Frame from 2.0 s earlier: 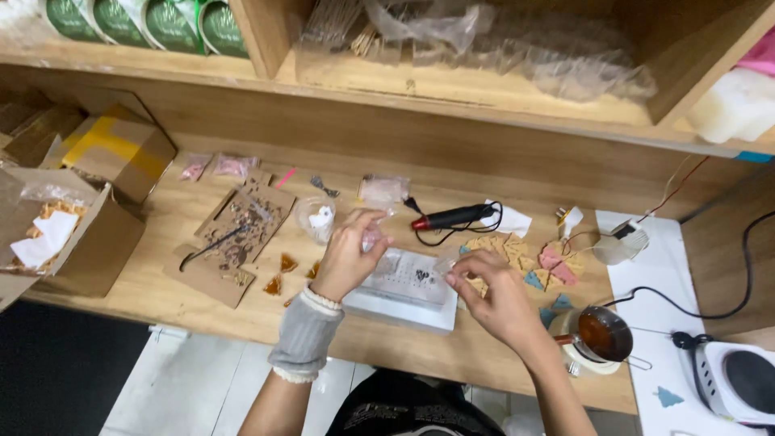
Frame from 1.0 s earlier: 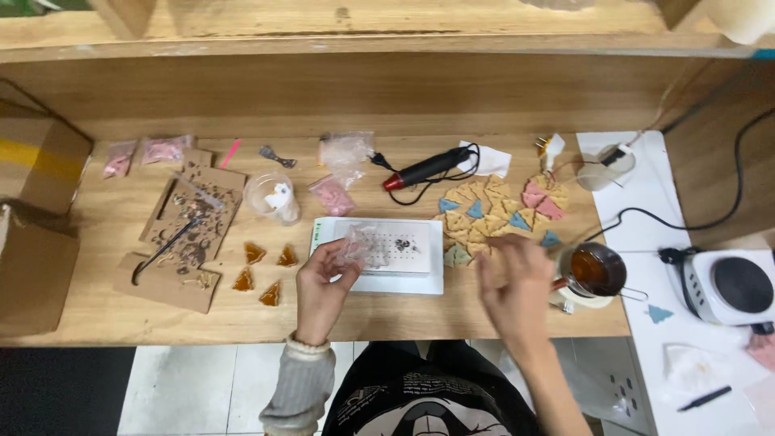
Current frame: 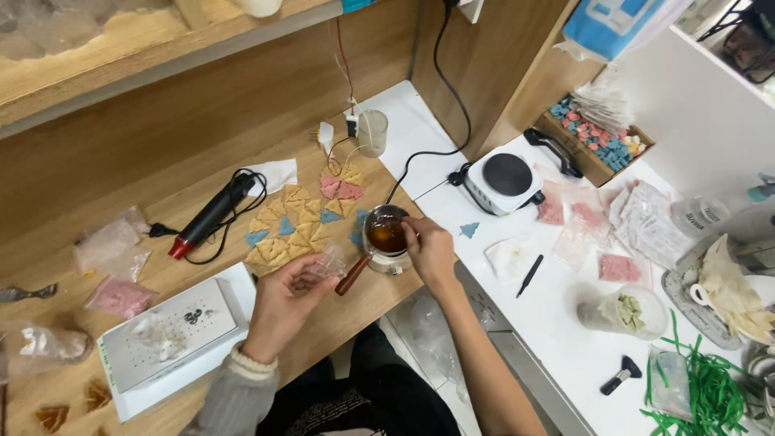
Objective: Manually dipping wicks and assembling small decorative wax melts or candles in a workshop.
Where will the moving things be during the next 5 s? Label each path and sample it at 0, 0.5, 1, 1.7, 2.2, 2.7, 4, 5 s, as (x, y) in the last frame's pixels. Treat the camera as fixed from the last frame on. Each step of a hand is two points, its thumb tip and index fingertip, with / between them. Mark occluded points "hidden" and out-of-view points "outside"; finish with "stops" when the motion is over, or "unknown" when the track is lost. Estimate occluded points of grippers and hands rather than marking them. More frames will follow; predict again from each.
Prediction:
clear plastic tree-shaped mold: (326, 265) (337, 259) (373, 248) (376, 237) (194, 326) (167, 348) hidden (166, 351)
clear plastic tree-shaped mold: (150, 328) (150, 328) (150, 328) (150, 328) (150, 328) (150, 328) (244, 270) (371, 263)
small metal ladle with wire handle: (401, 225) (432, 213) (423, 214) (414, 218) (436, 229) (431, 222) (425, 222) (428, 231)
left hand: (337, 282)/(329, 257) (346, 274)/(336, 251) (382, 260)/(370, 242) (383, 248)/(372, 232) (229, 316)/(207, 299) (176, 357)/(154, 343) (229, 266)/(228, 267) (361, 265)/(363, 252)
right hand: (412, 223)/(413, 218) (449, 219)/(447, 211) (451, 213)/(450, 209) (437, 233)/(436, 224) (466, 230)/(461, 229) (461, 225)/(455, 224) (457, 217)/(454, 217) (439, 232)/(439, 225)

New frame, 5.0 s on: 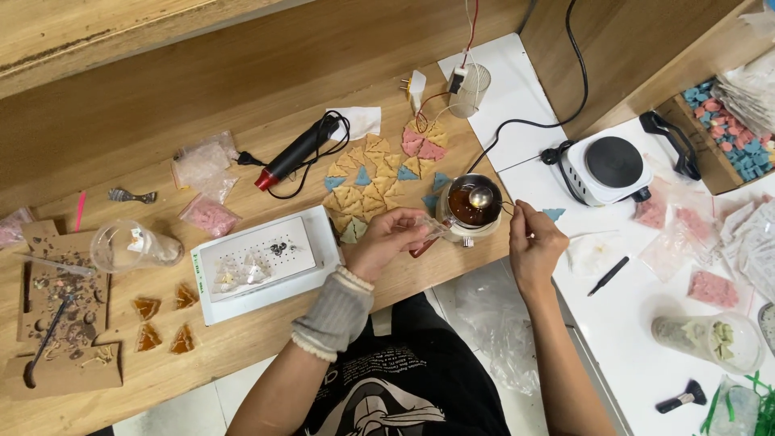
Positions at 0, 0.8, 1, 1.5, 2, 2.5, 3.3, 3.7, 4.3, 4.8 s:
clear plastic tree-shaped mold: (434, 229) (448, 203) (448, 201) (254, 219) (241, 250) stops
clear plastic tree-shaped mold: (254, 270) (254, 270) (254, 270) (254, 270) (254, 270) (247, 267) hidden hidden (297, 254) (480, 197)
small metal ladle with wire handle: (501, 205) (485, 197) (500, 193) (504, 206) (495, 200) (499, 198) (503, 199) (502, 200) (501, 192) (525, 187)
left hand: (423, 229)/(425, 215) (440, 206)/(442, 198) (431, 210)/(435, 200) (248, 226)/(248, 204) (234, 253)/(236, 241) (272, 273)/(243, 255) (279, 279)/(254, 268) (277, 278)/(246, 266) (320, 253)/(291, 240) (484, 217)/(468, 164)
right hand: (516, 208)/(517, 200) (518, 213)/(518, 202) (547, 198)/(540, 194) (545, 207)/(538, 203) (538, 200)/(531, 195) (541, 195)/(533, 194) (543, 198)/(535, 196) (543, 197)/(535, 199) (542, 187)/(534, 187) (561, 212)/(563, 201)

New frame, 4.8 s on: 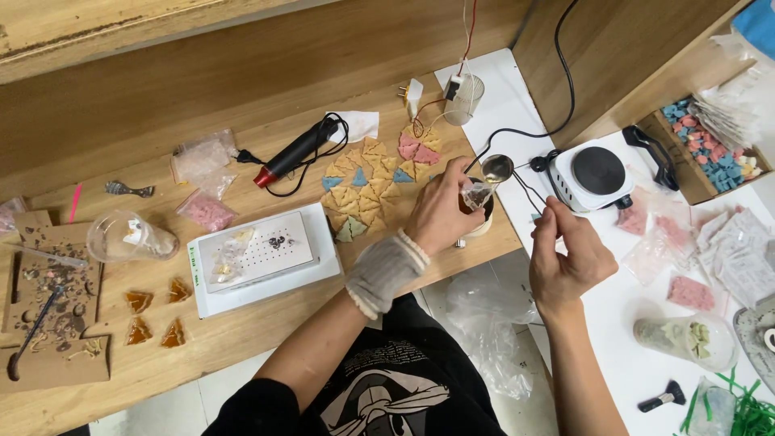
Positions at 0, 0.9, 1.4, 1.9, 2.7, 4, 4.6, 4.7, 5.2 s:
clear plastic tree-shaped mold: (476, 194) (428, 195) (362, 217) (351, 218) (342, 211) (244, 268) (249, 267) (251, 261) (259, 263)
small metal ladle with wire handle: (521, 183) (496, 197) (446, 196) stops
left hand: (480, 214)/(465, 162) (434, 216)/(411, 170) (381, 225)/(354, 184) (365, 230)/(339, 190) (347, 228)/(320, 190) (251, 286)/(212, 257) (262, 281)/(222, 245) (267, 277)/(226, 239) (277, 274)/(235, 233)
right hand: (555, 206)/(557, 196) (528, 191)/(524, 189) (524, 211)/(518, 197) (467, 241)/(469, 206) (433, 234)/(433, 187) (300, 241)/(304, 237) (256, 254)/(253, 246) (262, 263)/(259, 256) (278, 258)/(275, 251)

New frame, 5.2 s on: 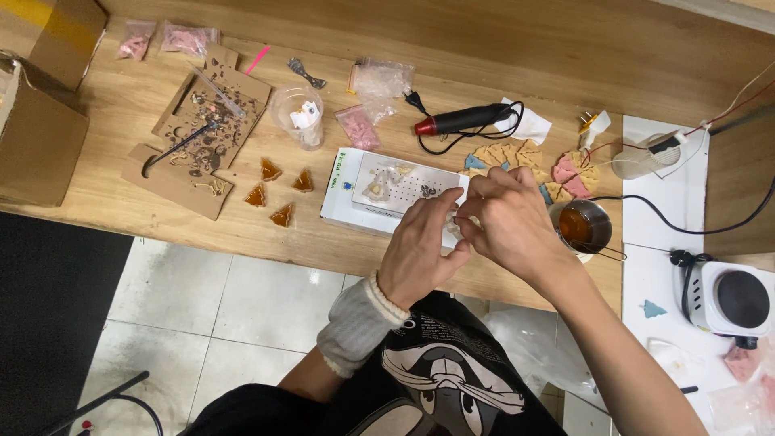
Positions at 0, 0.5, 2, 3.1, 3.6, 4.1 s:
clear plastic tree-shaped mold: (377, 190) (377, 190) hidden (394, 206) (399, 216) (399, 216)
clear plastic tree-shaped mold: (452, 225) (450, 220) (444, 187) hidden hidden hidden
small metal wick tab: (448, 219) (451, 216) (445, 181) hidden hidden hidden
left hand: (463, 245)/(456, 189) (460, 239)/(451, 185) (421, 192)/(421, 189) (404, 219)/(385, 196) (415, 229)/(399, 207) (415, 227)/(398, 206)
right hand: (467, 229)/(467, 221) (471, 224)/(469, 210) (446, 198)/(455, 173) (415, 208)/(411, 195) (414, 215)/(411, 203) (412, 214)/(409, 202)

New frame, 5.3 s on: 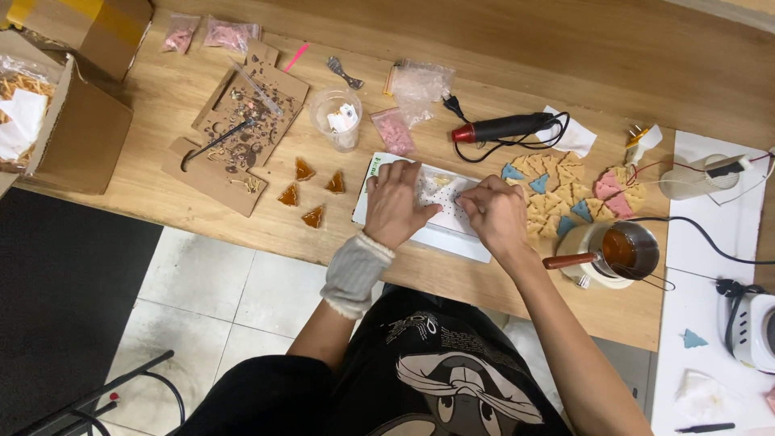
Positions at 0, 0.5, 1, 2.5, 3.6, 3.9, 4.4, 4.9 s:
clear plastic tree-shaped mold: (437, 184) (449, 182) (464, 200) (474, 201) (469, 214) (470, 215) (468, 215) (453, 233)
small metal wick tab: hidden (477, 188) (469, 184) (473, 192) (477, 202) (478, 203) (465, 210) (452, 230)
left hand: (438, 210)/(413, 164) (451, 195)/(441, 168) (485, 207)/(460, 184) (493, 214)/(460, 195) (489, 226)/(467, 203) (489, 225)/(469, 201) (482, 231)/(455, 209) (466, 253)/(449, 222)
right hand: (461, 203)/(464, 198) (478, 194)/(479, 190) (480, 185)/(487, 182) (502, 190)/(504, 174) (488, 211)/(489, 201) (487, 211)/(490, 201) (496, 211)/(497, 192) (590, 229)/(591, 218)

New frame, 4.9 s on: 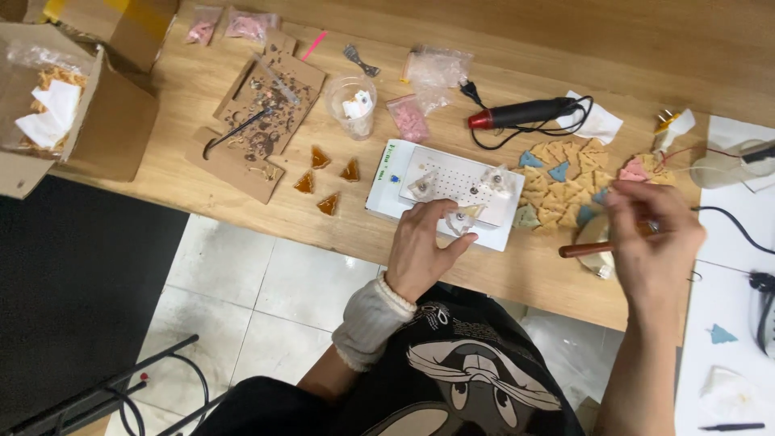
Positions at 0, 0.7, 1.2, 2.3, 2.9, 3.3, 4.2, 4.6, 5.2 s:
clear plastic tree-shaped mold: (460, 219) (542, 211) (558, 221) (622, 216) (623, 219) (492, 198) (433, 169) stops
small metal ladle with wire handle: (690, 275) (715, 251) (743, 245) outside outside (702, 256) (677, 253) (661, 255) (674, 243)
small metal wick tab: (460, 217) (544, 211) (565, 219) hidden hidden (503, 194) (433, 170) stops
left hand: (474, 239)/(457, 209) (582, 239)/(582, 194) (602, 237)/(604, 195) (658, 241)/(655, 201) (645, 242)/(640, 201) (537, 223)/(522, 185) (458, 191)/(438, 157) (418, 156)/(408, 161) (491, 188)/(490, 183)
right hand: (603, 212)/(605, 201) (682, 241)/(665, 265) (693, 237)/(689, 255) outside/(774, 286) outside (731, 261)/(710, 280) (704, 254)/(686, 271) (690, 253)/(674, 265) (707, 275)/(710, 278)

